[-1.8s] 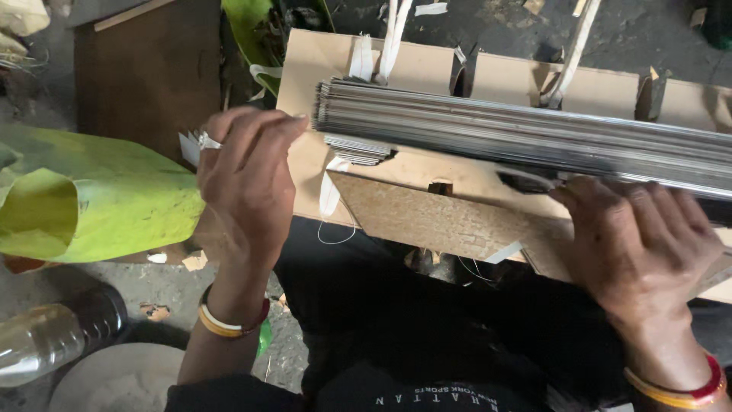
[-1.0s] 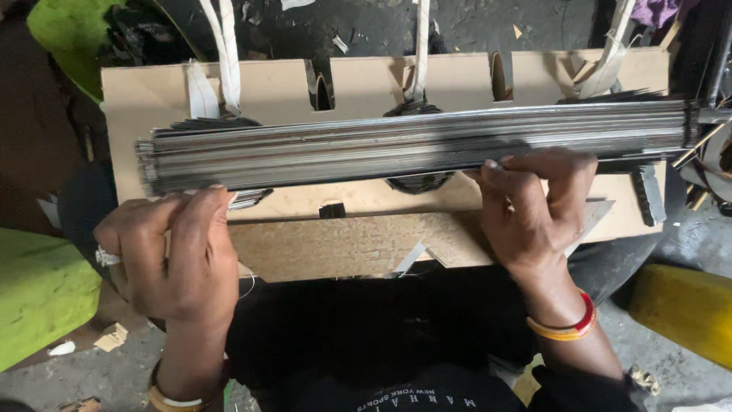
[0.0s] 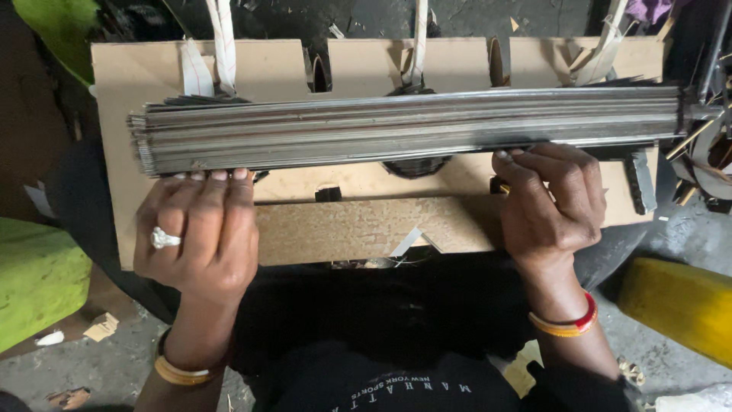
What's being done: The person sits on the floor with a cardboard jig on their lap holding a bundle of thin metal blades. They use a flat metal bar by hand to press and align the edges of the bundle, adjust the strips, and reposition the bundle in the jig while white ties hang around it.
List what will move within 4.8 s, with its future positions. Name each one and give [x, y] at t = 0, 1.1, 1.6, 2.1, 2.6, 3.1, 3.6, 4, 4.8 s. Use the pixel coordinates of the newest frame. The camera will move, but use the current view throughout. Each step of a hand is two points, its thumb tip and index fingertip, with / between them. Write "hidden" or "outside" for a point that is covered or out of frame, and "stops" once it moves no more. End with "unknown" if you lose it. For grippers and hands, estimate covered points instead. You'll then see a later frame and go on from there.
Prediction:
rusty brown notched metal strip: [406, 215] [412, 208] [405, 221] [450, 169] [455, 160] [411, 157] [411, 151] [411, 152] hidden
grey notched metal strip: hidden hidden [415, 224] [415, 224] [415, 224] [415, 224] [415, 224] [415, 224] [415, 209]
left hand: [245, 175]/[240, 175] [402, 246]/[386, 185] [349, 242]/[374, 216] [403, 181]/[438, 148] [414, 172]/[455, 149] [389, 162]/[405, 142] [282, 160]/[288, 165] [272, 163]/[278, 172] [404, 246]/[384, 189]
right hand: [507, 155]/[500, 157] [438, 239]/[454, 189] [525, 228]/[519, 212] [666, 158]/[668, 149] [674, 158]/[676, 143] [641, 166]/[632, 168] [612, 159]/[609, 164] [594, 160]/[589, 162] [440, 235]/[460, 189]

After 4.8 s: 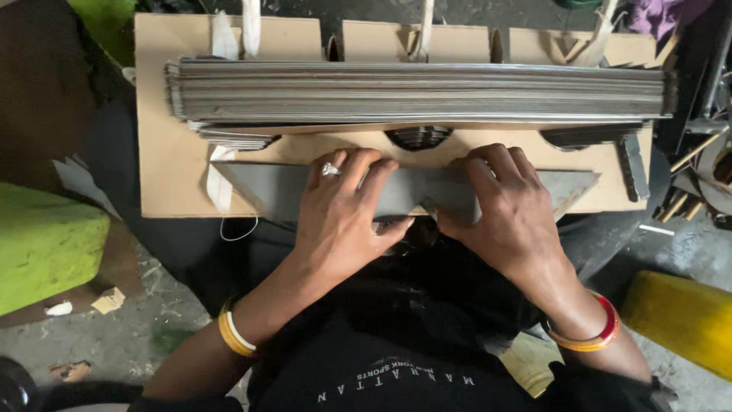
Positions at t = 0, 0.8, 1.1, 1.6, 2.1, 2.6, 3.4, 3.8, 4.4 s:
grey notched metal strip: [417, 187] [400, 182] [378, 141] [410, 131] [414, 131] [415, 128] [411, 131] [415, 132] hidden
left hand: [406, 221]/[389, 164] [220, 159]/[224, 155] [179, 117]/[177, 112] [219, 139]/[208, 119] [244, 136]/[235, 135] [259, 122]/[249, 138] [265, 123]/[265, 128] [273, 132]/[267, 136] [402, 217]/[387, 161]
right hand: [441, 213]/[461, 168] [473, 197]/[467, 190] [451, 161]/[452, 150] [470, 135]/[477, 127] [484, 125]/[486, 134] [496, 127]/[492, 128] [506, 126]/[499, 134] [503, 134]/[498, 139] [433, 214]/[449, 166]

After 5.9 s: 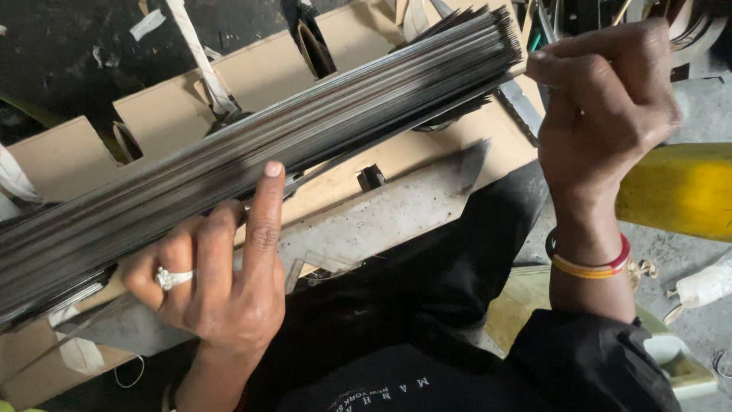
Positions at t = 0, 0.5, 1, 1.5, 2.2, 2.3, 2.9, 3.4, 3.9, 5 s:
grey notched metal strip: [303, 180] [316, 195] [283, 175] [282, 166] [264, 172] [260, 172] [267, 170] hidden hidden hidden
rust-speckled notched metal strip: [320, 237] [320, 237] [320, 237] [320, 237] [320, 237] [320, 237] [320, 237] [320, 237] [305, 216] [214, 202]
left hand: [265, 204]/[271, 172] [267, 211]/[283, 169] [243, 223]/[254, 187] [238, 203]/[245, 183] [179, 213]/[166, 208] [146, 225]/[131, 230] [121, 243]/[126, 243] [205, 243]/[174, 225] [309, 268]/[258, 213] outside
right hand: [545, 59]/[536, 64] [553, 62]/[539, 58] [538, 76]/[524, 74] [538, 85]/[521, 79] [487, 82]/[483, 92] [483, 85]/[484, 97] [465, 89]/[467, 107] [423, 143]/[410, 135] [345, 245]/[329, 183] [300, 182]/[301, 173]

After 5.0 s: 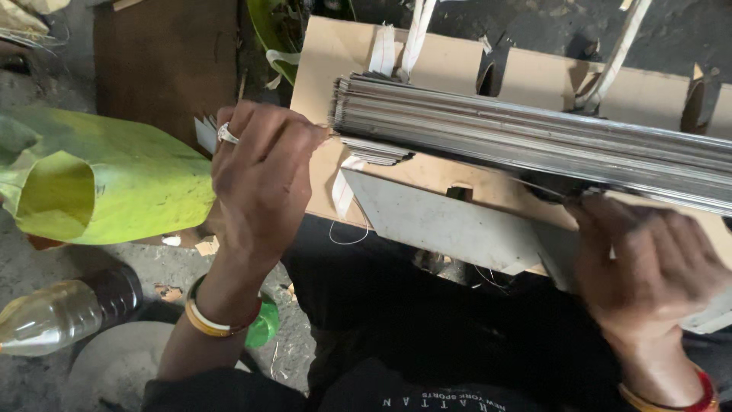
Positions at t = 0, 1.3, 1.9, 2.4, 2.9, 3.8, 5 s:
rust-speckled notched metal strip: [520, 181] [576, 183] [565, 184] [571, 184] hidden hidden hidden
grey notched metal strip: [509, 235] [509, 235] [509, 235] [509, 235] [522, 227] [497, 235] [527, 184]
left hand: [322, 124]/[317, 131] [391, 141]/[390, 147] [402, 146]/[403, 158] [411, 152]/[406, 159] [506, 271]/[511, 204] [489, 236]/[524, 221] [558, 181]/[549, 190]
right hand: [581, 212]/[594, 207] [703, 205]/[705, 216] [718, 228]/[703, 232] [710, 208]/[710, 224] [558, 281]/[597, 232] outside outside

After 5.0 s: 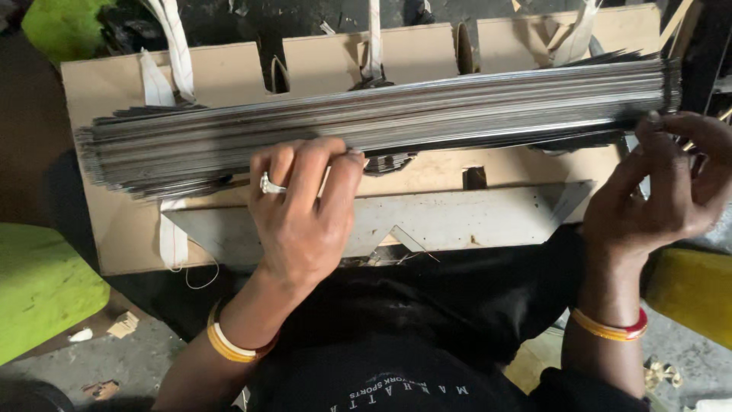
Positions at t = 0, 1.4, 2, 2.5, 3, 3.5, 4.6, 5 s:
grey notched metal strip: [395, 213] [395, 213] [399, 200] [421, 198] [364, 197] [347, 156] [385, 159] [386, 144]
left hand: [361, 150]/[353, 163] [248, 169]/[247, 179] [381, 243]/[362, 186] [386, 221]/[382, 188] [161, 199]/[154, 199] [98, 178]/[83, 179] [132, 204]/[137, 217] [339, 159]/[343, 137]
right hand: [659, 161]/[640, 138] [590, 142]/[579, 145] [425, 229]/[428, 182] [425, 220]/[460, 183] [443, 203]/[434, 196] [406, 165]/[398, 157] [446, 137]/[447, 152] [442, 129]/[446, 142]

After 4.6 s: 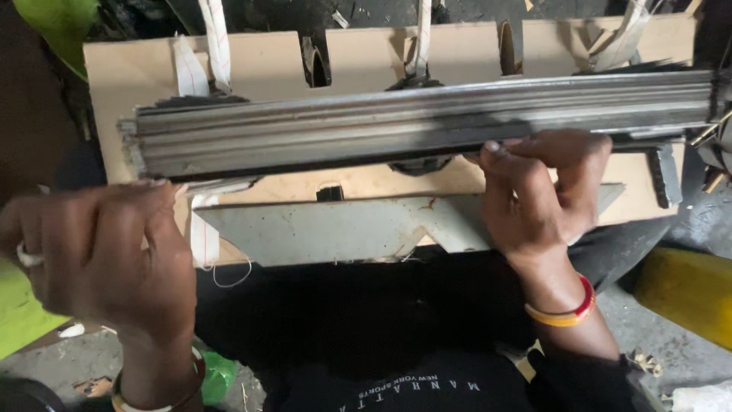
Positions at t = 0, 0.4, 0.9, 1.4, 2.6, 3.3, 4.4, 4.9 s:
small pile of notched metal strips: [417, 215] [417, 215] [417, 215] [417, 215] [417, 215] [423, 211] [423, 210] [431, 208]
left hand: [156, 199]/[161, 213] [383, 160]/[393, 138] [395, 151]/[394, 150] [354, 146]/[354, 146] [260, 166]/[262, 179] [405, 241]/[391, 185] [410, 247]/[392, 189] [416, 250]/[399, 186]
right hand: [488, 140]/[494, 156] [487, 133]/[495, 146] [482, 140]/[496, 149] [503, 144]/[499, 142] [552, 156]/[545, 154] [447, 239]/[459, 185] [450, 242]/[464, 185] [448, 239]/[475, 180]

